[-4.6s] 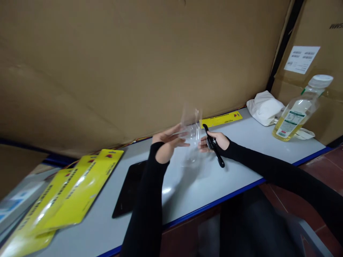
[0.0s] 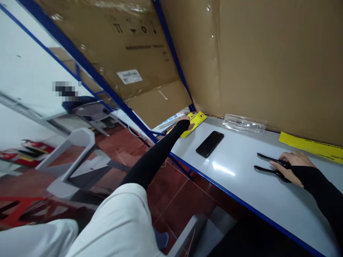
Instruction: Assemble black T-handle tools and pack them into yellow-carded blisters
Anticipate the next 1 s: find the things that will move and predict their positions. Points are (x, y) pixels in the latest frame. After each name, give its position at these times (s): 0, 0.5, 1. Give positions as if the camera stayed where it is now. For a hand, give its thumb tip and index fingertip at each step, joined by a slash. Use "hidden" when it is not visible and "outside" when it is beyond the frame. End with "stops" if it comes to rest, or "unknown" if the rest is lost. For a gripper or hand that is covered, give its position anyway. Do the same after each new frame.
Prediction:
black two-handled tool: (281, 163) (294, 169) (315, 178)

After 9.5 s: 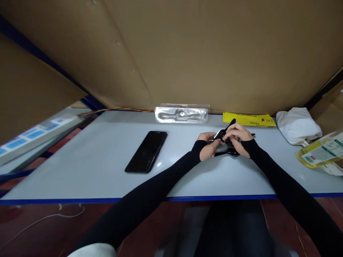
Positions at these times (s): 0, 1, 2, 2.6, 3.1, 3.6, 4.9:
black two-handled tool: (221, 136) (220, 134) (220, 134) (220, 134) (220, 134) (219, 135) (206, 125)
left hand: (224, 140)/(223, 141) (221, 138)/(222, 140) (222, 138)/(222, 140) (222, 140)/(223, 141) (223, 139)/(222, 140) (222, 138)/(222, 139) (204, 130)/(207, 131)
right hand: (225, 137)/(223, 139) (229, 144)/(225, 141) (225, 139)/(224, 142) stops

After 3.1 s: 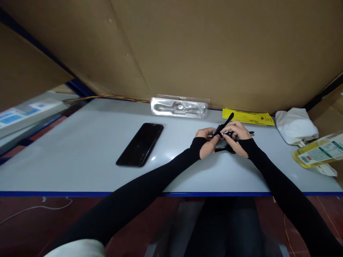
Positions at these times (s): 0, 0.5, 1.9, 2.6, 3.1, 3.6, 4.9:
black two-handled tool: (219, 131) (218, 131) (205, 120) (198, 131) (193, 130) (191, 132) (191, 132)
black two-handled tool: hidden hidden (233, 134) (233, 134) (232, 133) (217, 126) (218, 134)
left hand: (222, 136)/(221, 137) (222, 134)/(221, 136) (203, 125)/(205, 127) (193, 131)/(195, 131) (193, 128)/(192, 128) (219, 127)/(219, 129) (222, 141)/(221, 136)

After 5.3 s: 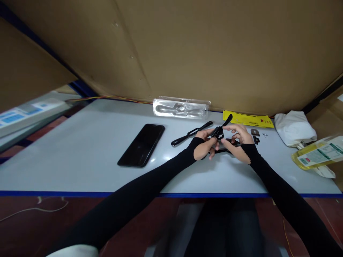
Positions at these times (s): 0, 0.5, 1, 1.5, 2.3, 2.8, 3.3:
right hand: (225, 139)/(221, 137) (228, 141)/(226, 140) (229, 138)/(225, 142) (230, 137)/(227, 144) (229, 138)/(224, 143) (229, 138)/(225, 143) (227, 140)/(222, 140)

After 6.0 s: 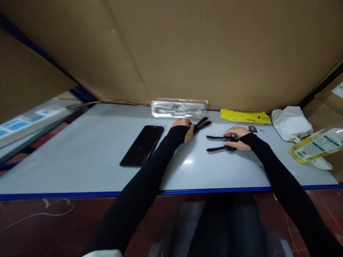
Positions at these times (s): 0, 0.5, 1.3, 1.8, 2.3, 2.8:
black two-handled tool: (229, 138) (232, 130) (218, 128) (219, 129) (217, 130) (221, 132)
left hand: (194, 124)/(192, 126) (216, 126)/(214, 123) (217, 133)/(218, 123) (218, 136)/(220, 123) unknown
right hand: (225, 143)/(225, 138) (236, 117)/(232, 122) (216, 129)/(219, 129) (217, 130)/(222, 129) (220, 130)/(219, 128) (228, 130)/(224, 136)

